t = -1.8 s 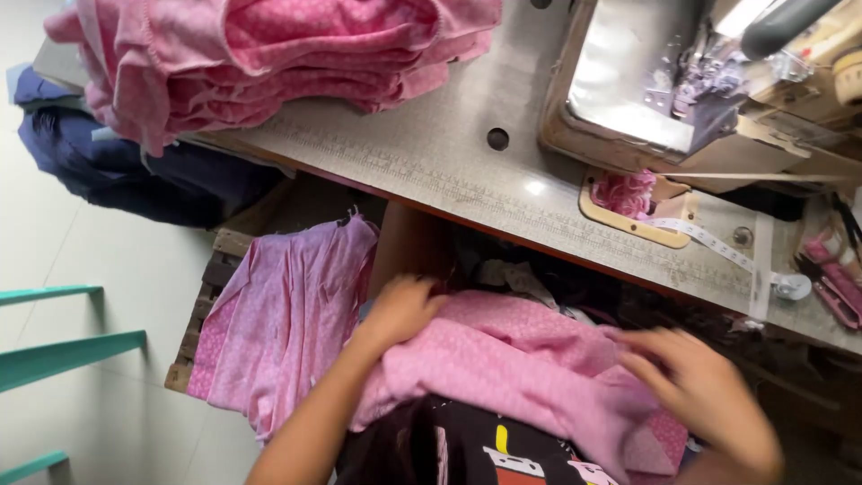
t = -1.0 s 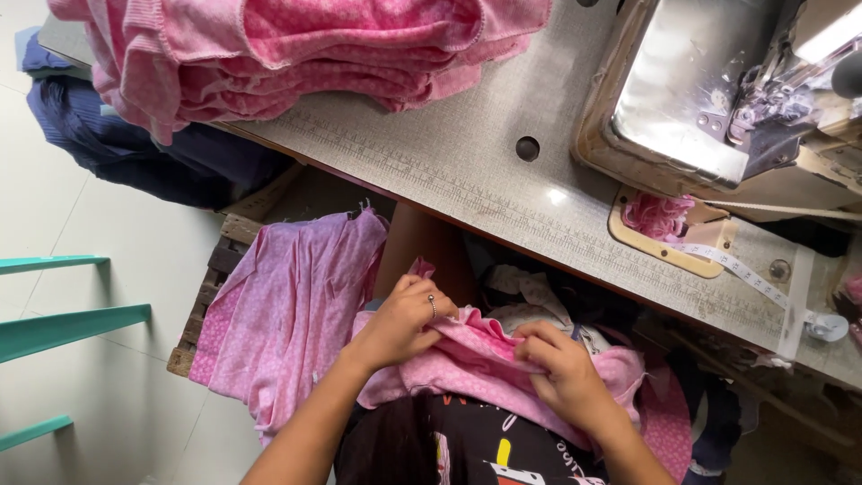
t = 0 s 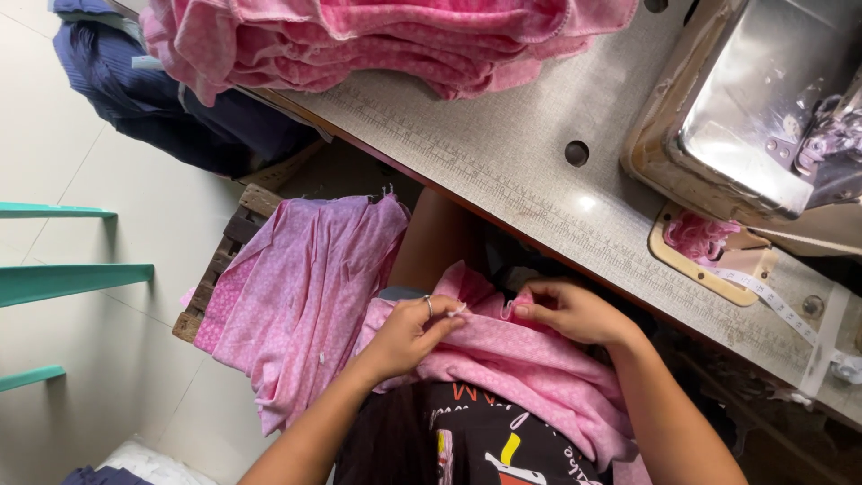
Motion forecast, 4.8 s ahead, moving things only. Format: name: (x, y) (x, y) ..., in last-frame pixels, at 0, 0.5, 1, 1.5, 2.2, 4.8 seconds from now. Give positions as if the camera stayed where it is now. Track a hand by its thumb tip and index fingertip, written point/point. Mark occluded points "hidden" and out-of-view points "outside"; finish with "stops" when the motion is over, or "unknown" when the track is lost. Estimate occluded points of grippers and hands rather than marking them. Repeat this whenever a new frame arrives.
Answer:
pink floral shirt: (512, 361) (516, 368) (525, 366) (547, 371) (766, 356) (679, 113)
left hand: (460, 321)/(470, 316) (536, 348)/(522, 332) (542, 351)/(526, 324) (561, 334)/(552, 332) unknown
right hand: (515, 310)/(521, 318) (533, 336)/(526, 337) (537, 349)/(525, 340) (564, 341)/(571, 334) (815, 410)/(809, 397) unknown

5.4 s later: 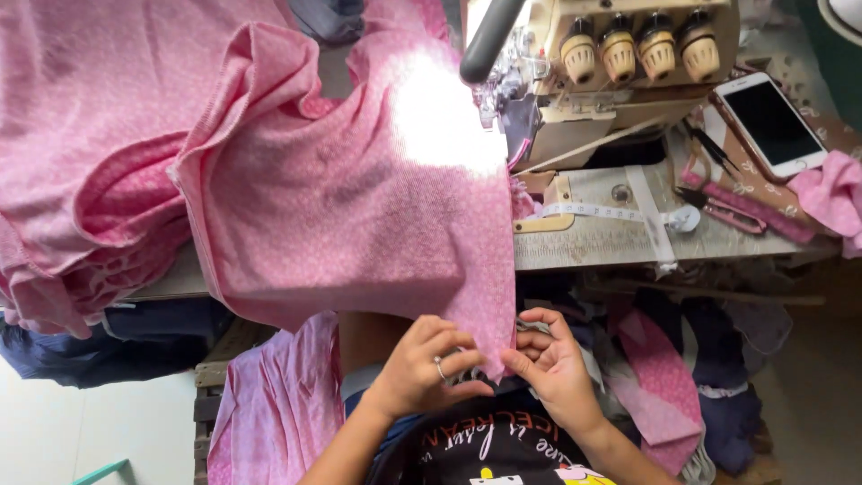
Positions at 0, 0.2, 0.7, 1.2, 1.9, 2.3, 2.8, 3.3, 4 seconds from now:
pink floral shirt: (364, 195) (366, 198) (363, 202) (370, 219) (344, 173) (329, 140) (319, 153) (312, 161) (299, 171)
white size label tape: (609, 212) (609, 212) (609, 212) (609, 212) (609, 212) (609, 212) (609, 212) (575, 209) (667, 225)
left hand: (493, 383)/(479, 354) (490, 372)/(491, 368) (500, 391)/(509, 387) (389, 338)/(425, 307) (361, 215)/(335, 173) (292, 169)/(266, 180) (476, 182)/(482, 178) (471, 197)/(486, 196) (486, 207)/(476, 217)
right hand: (505, 354)/(522, 320) (504, 365)/(519, 327) (513, 383)/(497, 371) (508, 420)/(508, 413) (489, 291)/(490, 287) (487, 217)/(484, 209) (502, 196)/(512, 183) (562, 216)/(560, 205) (507, 151)/(510, 150)

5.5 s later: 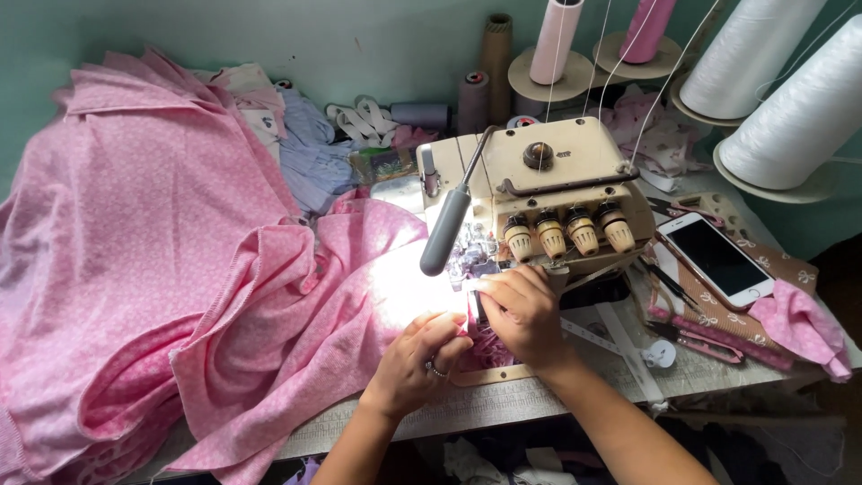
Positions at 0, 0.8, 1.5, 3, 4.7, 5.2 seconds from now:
pink floral shirt: (307, 330) (311, 328) (311, 329) (278, 331) (464, 439) (194, 365)
white size label tape: (590, 337) (563, 328) stops
left hand: (457, 345)/(467, 340) (462, 362)/(472, 352) (462, 374)/(473, 368) (365, 275)/(357, 237) outside unknown
right hand: (485, 284)/(477, 288) (492, 327)/(495, 306) (478, 368)/(481, 340) (440, 357)/(445, 336) (527, 209)/(531, 192) outside/(198, 402)

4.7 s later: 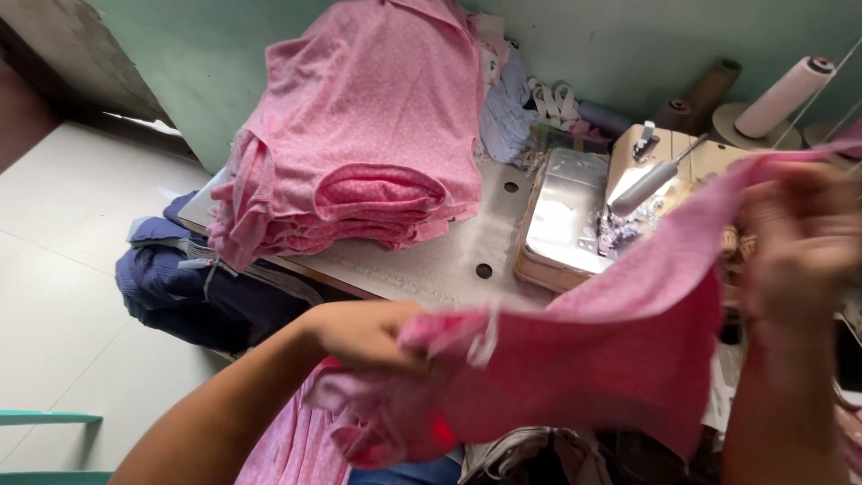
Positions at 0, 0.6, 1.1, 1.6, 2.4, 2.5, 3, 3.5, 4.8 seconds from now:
pink floral shirt: (566, 357) (400, 202) (401, 211) (334, 112) (514, 190) stops
bundle of white and navy fabric strips: (532, 455) (532, 455) (532, 455) (532, 455) (532, 455) (532, 455) (547, 458) (557, 465) (558, 477)
left hand: (425, 373)/(415, 367) (324, 172)/(350, 192) outside (203, 185)/(216, 202) (476, 374)/(465, 358) (497, 370)/(486, 356) (536, 389)/(519, 379) (542, 459)/(541, 443) (527, 456)/(542, 413)
right hand: (755, 186)/(775, 169) (444, 307)/(481, 191) unknown

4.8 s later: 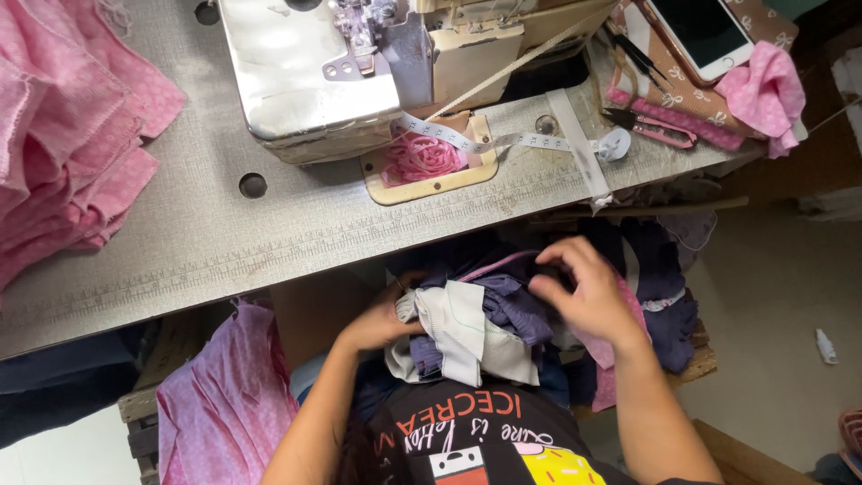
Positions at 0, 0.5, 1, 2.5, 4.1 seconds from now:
bundle of white and navy fabric strips: (471, 323) (479, 329) (479, 333) (487, 330) (464, 354)
pink floral fabric strip: hidden hidden (561, 283) hidden (527, 319)
left hand: (432, 333)/(429, 277) (432, 345)/(437, 291) (433, 343)/(438, 312) (446, 339)/(446, 306) (519, 310)/(519, 306)
right hand: (531, 290)/(537, 263) (537, 269)/(533, 262) (568, 317)/(559, 312) (588, 277)/(575, 296) (530, 310)/(525, 303)

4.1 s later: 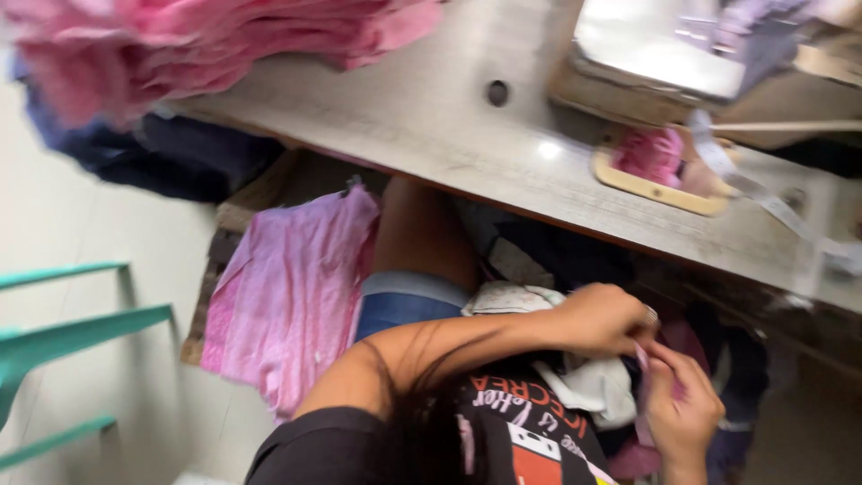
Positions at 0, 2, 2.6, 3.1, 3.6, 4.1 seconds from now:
pink floral fabric strip: (642, 361) (754, 392) (552, 315) (603, 302) (612, 303) (607, 290)
left hand: (638, 349)/(638, 345) (563, 270)/(615, 299) (389, 233)/(359, 223) (577, 316)/(556, 279) (579, 343)/(594, 290) (619, 332)/(603, 247)
right hand: (653, 356)/(650, 346) outside (728, 399)/(715, 386) (616, 313)/(600, 304) (579, 338)/(599, 288) (613, 340)/(616, 303)

